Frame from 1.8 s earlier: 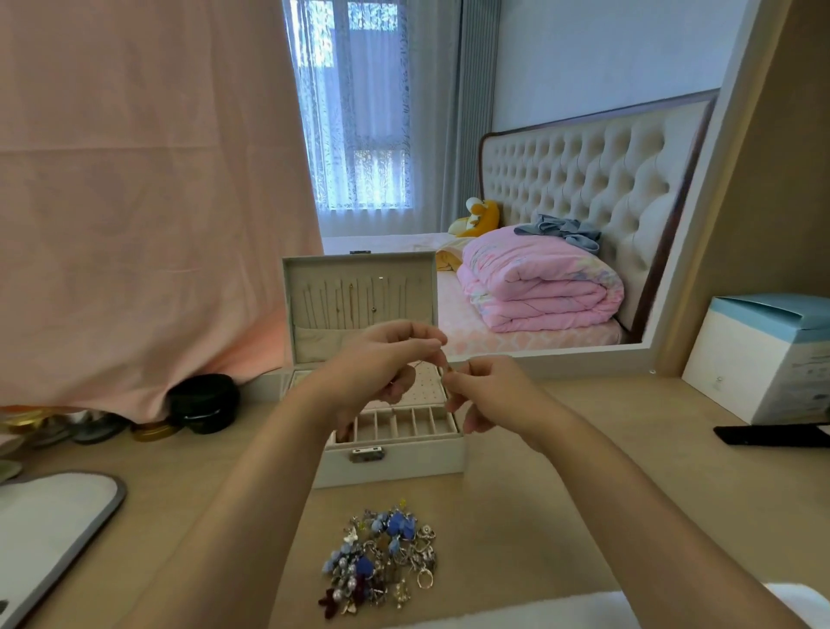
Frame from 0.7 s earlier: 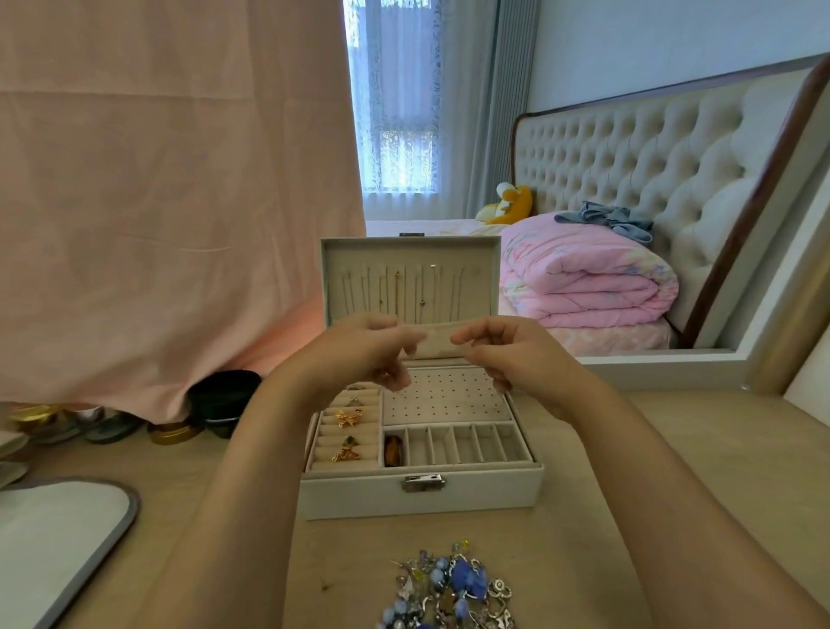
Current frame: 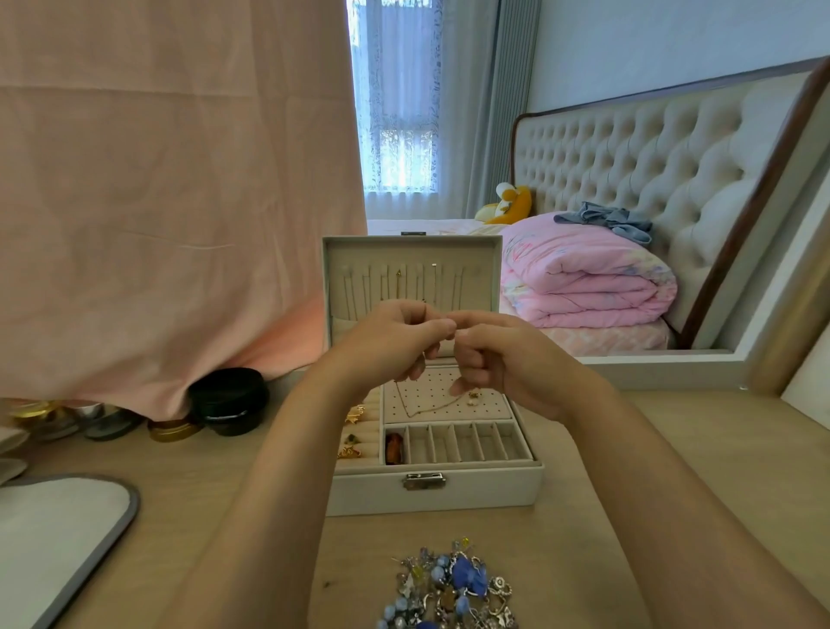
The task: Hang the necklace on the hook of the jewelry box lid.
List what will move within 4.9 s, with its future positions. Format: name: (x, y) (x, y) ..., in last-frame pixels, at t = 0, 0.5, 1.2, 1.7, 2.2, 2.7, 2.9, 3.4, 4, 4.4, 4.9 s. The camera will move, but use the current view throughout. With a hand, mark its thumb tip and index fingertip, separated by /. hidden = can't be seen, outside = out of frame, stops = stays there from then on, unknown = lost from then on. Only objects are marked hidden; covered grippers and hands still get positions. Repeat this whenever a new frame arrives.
thin gold necklace: (445, 403) (454, 401) (457, 395) (469, 270) (468, 279) (473, 296) (475, 303) (470, 310) (465, 300) (469, 294) (470, 291)
left hand: (453, 323)/(451, 341) (435, 339)/(432, 355) (460, 322)/(451, 330) (460, 256)/(451, 283) (461, 283)/(451, 308) (477, 328)/(477, 342) (470, 327)/(465, 323) (481, 333)/(489, 336) (444, 326)/(452, 297) (445, 341)/(449, 309) (452, 336)/(451, 314)
right hand: (452, 345)/(425, 336) (473, 347)/(470, 358) (469, 327)/(469, 335) (484, 253)/(485, 254) (485, 282)/(481, 291) (464, 311)/(457, 324) (478, 294)/(473, 305) (486, 317)/(470, 329) (471, 321)/(477, 340) (474, 291)/(464, 294) (474, 307)/(464, 299)

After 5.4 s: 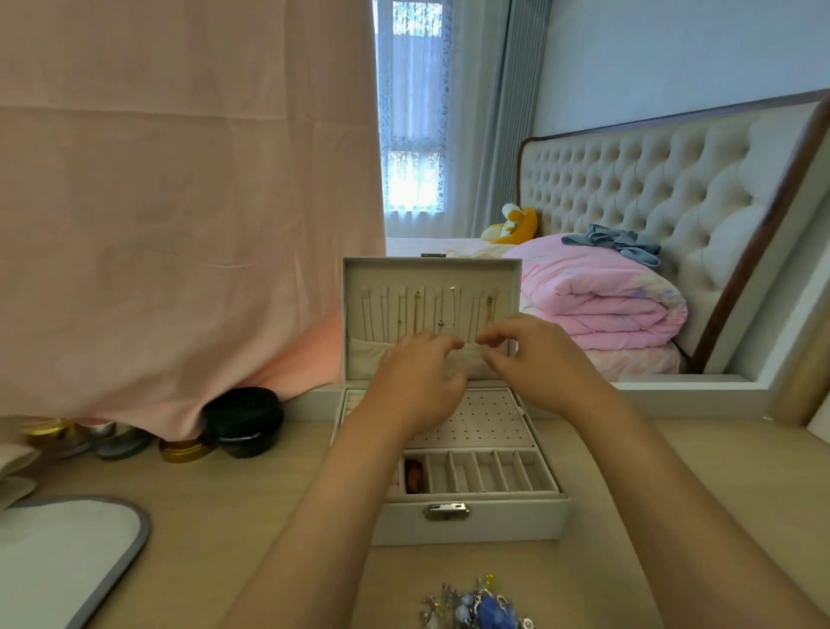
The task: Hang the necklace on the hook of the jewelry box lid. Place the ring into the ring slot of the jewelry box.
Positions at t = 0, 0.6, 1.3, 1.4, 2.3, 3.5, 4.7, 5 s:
blue flower beaded earring: (492, 613) (492, 613) (483, 577) (483, 563) (391, 577) (383, 576) (424, 528) (430, 488)
left hand: (462, 365)/(464, 331) (437, 519)/(445, 525) (473, 612)/(476, 581) (466, 595)/(476, 569) (394, 599)/(392, 603) (381, 590)/(416, 581) (419, 545)/(422, 530) (422, 492)/(417, 493)
right hand: (485, 349)/(474, 337) (457, 565)/(433, 566) (489, 605)/(467, 592) (495, 582)/(476, 582) outside/(412, 614) (422, 591)/(402, 566) (432, 543)/(418, 551) (433, 516)/(438, 515)

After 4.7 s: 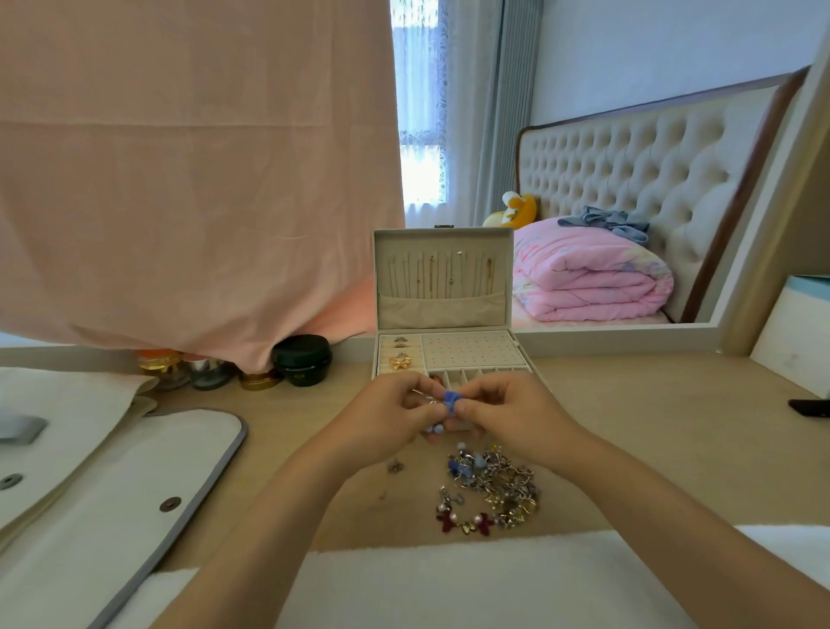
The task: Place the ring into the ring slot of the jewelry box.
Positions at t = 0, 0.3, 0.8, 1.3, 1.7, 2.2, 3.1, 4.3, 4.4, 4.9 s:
blue flower beaded earring: (447, 406) (451, 379) (449, 361) (459, 378) stops
blue flower beaded earring: (460, 468) (460, 468) (460, 468) (460, 468) (460, 468) (460, 468) (460, 468) (463, 469) (465, 470) (462, 421)
left hand: (446, 405)/(447, 399) (446, 375)/(442, 377) (446, 346)/(447, 344) (446, 373)/(450, 373) (456, 384)/(460, 381) (449, 376)/(449, 370) (455, 382)/(466, 372) (456, 464)/(465, 452) (460, 464)/(463, 452) (452, 405)/(451, 411)
right hand: (454, 407)/(445, 407) (454, 385)/(458, 381) (453, 350)/(446, 346) (459, 369)/(451, 370) (461, 371)/(452, 378) (448, 371)/(442, 352) (475, 371)/(466, 379) (473, 464)/(457, 462) (471, 471)/(457, 458) (459, 411)/(454, 423)

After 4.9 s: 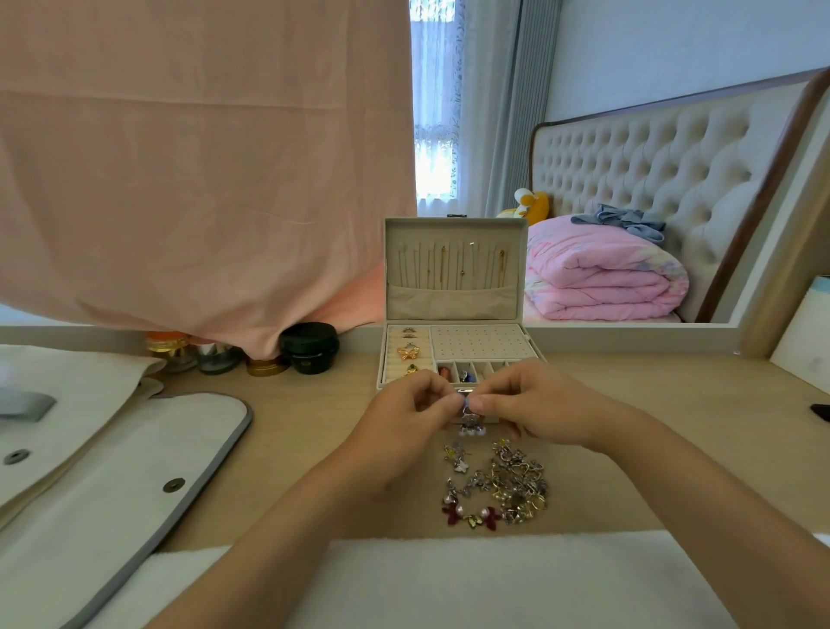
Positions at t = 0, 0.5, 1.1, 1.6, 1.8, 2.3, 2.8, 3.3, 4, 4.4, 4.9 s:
blue flower beaded earring: (469, 414) (463, 393) (466, 386) (471, 371) (479, 354) (481, 339) (480, 336) (466, 360) (470, 368) (466, 368) (465, 373)
left hand: (461, 395)/(460, 401) (463, 397)/(461, 399) (456, 386)/(458, 390) (466, 363)/(468, 370) (468, 346)/(470, 351) (476, 340)/(478, 345) (456, 351)/(461, 351) (457, 376)/(470, 372) (450, 364)/(463, 358) (448, 361)/(464, 355) (457, 365)/(468, 360)
right hand: (468, 402)/(463, 414) (456, 405)/(459, 387) (461, 395)/(467, 380) (474, 352)/(471, 360) (490, 357)/(480, 348) (491, 336)/(480, 333) (483, 334)/(477, 326) (471, 350)/(458, 351) (472, 351)/(458, 365) (469, 356)/(464, 357) (480, 348)/(460, 351)

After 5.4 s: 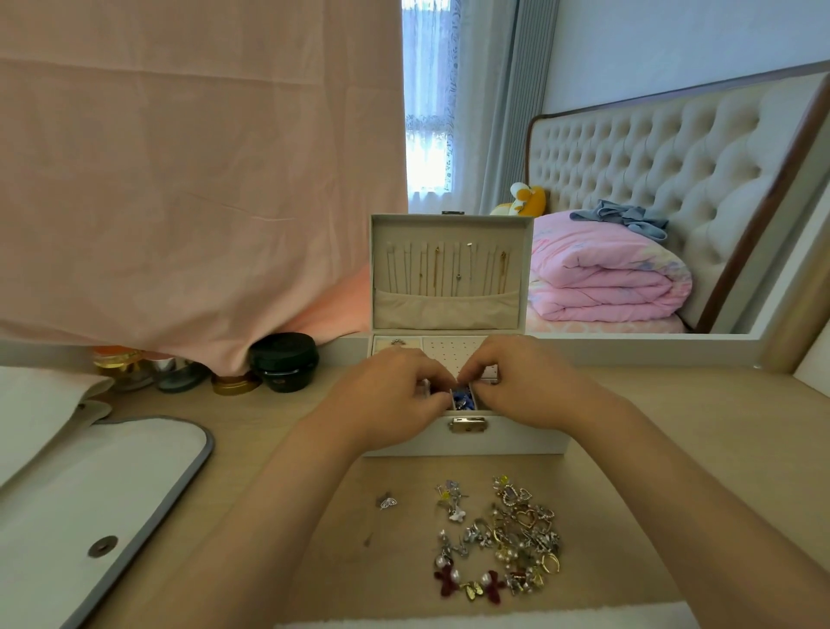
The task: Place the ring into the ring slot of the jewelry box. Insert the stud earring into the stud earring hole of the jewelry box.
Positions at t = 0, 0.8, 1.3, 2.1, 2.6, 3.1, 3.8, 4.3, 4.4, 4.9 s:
small silver stud earring: (386, 501) (386, 501) (375, 495) hidden hidden hidden (451, 326) hidden hidden hidden
small silver stud earring: (454, 489) (454, 489) (454, 489) (454, 489) (447, 495) (455, 429) (461, 342) (438, 357) (437, 357) (433, 362)
left hand: (451, 391)/(460, 382) (416, 421)/(416, 420) (371, 491)/(381, 481) (410, 476)/(403, 468) (410, 476)/(422, 456) (435, 441)/(444, 443) (449, 321)/(457, 322) (413, 320)/(420, 315) (413, 322)/(418, 317) (419, 329)/(421, 324)
right hand: (475, 384)/(456, 387) (427, 420)/(412, 422) (380, 496)/(373, 493) (430, 450)/(425, 449) (453, 497)/(426, 487) (463, 430)/(458, 436) (466, 344)/(463, 339) (435, 350)/(437, 349) (434, 352)/(436, 351) (435, 352)/(430, 359)

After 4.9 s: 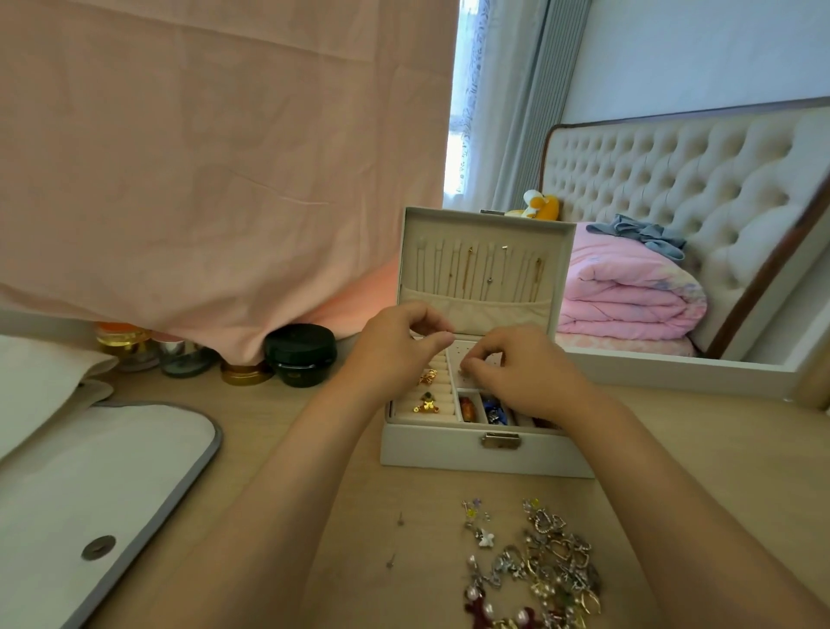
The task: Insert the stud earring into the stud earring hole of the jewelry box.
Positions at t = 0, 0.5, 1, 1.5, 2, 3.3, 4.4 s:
small silver stud earring: hidden (471, 328) (476, 326) (473, 323) (475, 373) (488, 391) (488, 391)
tiny pin stud earring: (401, 520) (401, 520) (401, 520) (401, 520) (401, 520) (401, 520) (409, 495)
left hand: (454, 333)/(456, 329) (466, 322)/(467, 317) (468, 324)/(475, 320) (472, 327)/(477, 333) (462, 368)/(473, 364) (394, 508)/(406, 514) (406, 504)/(406, 506)
right hand: (466, 359)/(460, 366) (473, 335)/(468, 317) (483, 325)/(481, 314) (478, 326)/(475, 318) (479, 369)/(480, 372) (418, 505)/(390, 495) (414, 492)/(409, 493)

